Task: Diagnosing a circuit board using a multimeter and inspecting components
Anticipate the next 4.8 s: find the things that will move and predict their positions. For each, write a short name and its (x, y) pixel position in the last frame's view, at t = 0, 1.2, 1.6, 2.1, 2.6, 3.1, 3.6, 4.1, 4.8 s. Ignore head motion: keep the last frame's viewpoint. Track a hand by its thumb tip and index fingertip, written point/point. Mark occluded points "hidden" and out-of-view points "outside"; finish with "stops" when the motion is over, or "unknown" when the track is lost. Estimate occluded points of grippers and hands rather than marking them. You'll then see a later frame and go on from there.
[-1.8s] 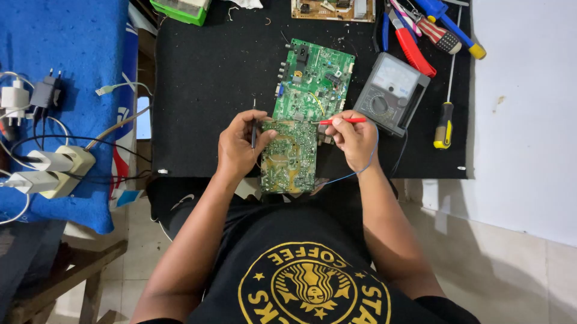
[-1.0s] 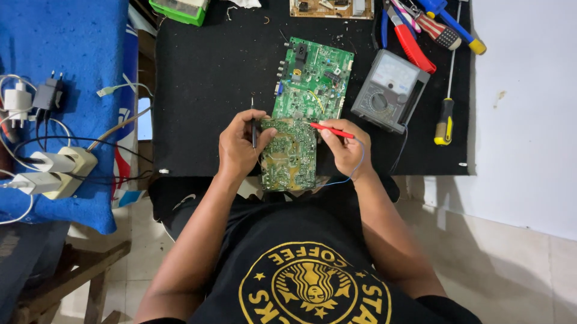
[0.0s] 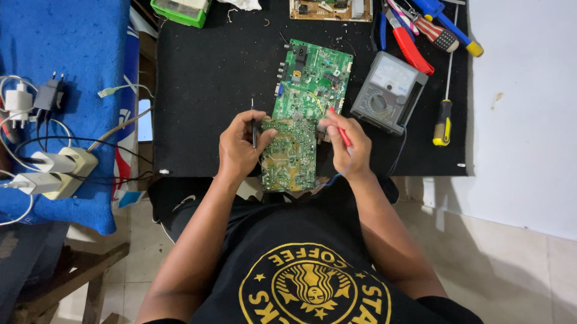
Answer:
red multimeter probe: (341, 129) (334, 140) stops
right hand: (328, 127)/(325, 114) (325, 133)/(322, 131) (326, 133)/(323, 132) stops

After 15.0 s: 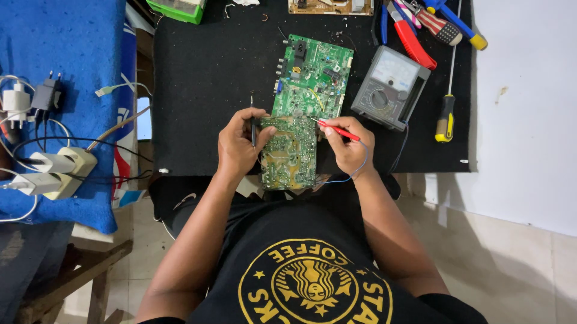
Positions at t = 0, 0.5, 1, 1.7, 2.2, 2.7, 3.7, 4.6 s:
olive-green soldered circuit board: (289, 153) (288, 152) (283, 159) (284, 160) (284, 162) (284, 164) (284, 163) (286, 154)

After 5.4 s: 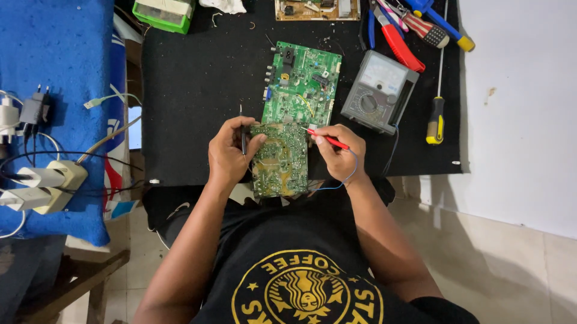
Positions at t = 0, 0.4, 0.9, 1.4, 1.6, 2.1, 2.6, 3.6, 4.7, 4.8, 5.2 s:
right hand: (315, 135)/(314, 133) (318, 133)/(317, 131) (323, 129)/(321, 127) (319, 133)/(317, 131) (320, 131)/(319, 129) (324, 133)/(321, 129) (323, 131)/(323, 126) stops

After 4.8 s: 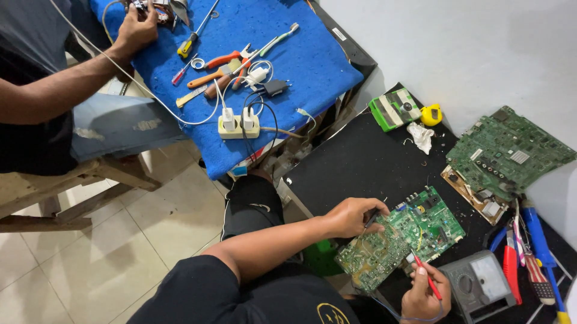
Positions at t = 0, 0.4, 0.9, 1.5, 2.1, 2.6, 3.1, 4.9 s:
olive-green soldered circuit board: (373, 256) (373, 256) (373, 255) (372, 255) (367, 253) (367, 248) (374, 247) (400, 235)
red multimeter probe: (428, 278) (428, 278) (429, 278) (440, 276) (422, 263) (417, 264) (424, 261) (441, 269)
black multimeter probe: (373, 218) (373, 217) (372, 218) (367, 220) (367, 219) (362, 206) (371, 209) (364, 200)
left hand: (382, 230)/(386, 214) (382, 230)/(387, 213) (382, 231)/(387, 214) (382, 233)/(385, 215) (382, 231)/(385, 217) (379, 221)/(383, 208) (384, 219)/(385, 204) (377, 206)/(377, 192)
right hand: (424, 268)/(424, 264) (425, 269)/(426, 264) (426, 268)/(425, 262) (426, 266)/(436, 258) (407, 252)/(419, 246) (404, 253)/(411, 244) (406, 257)/(416, 245) (414, 264)/(422, 271)

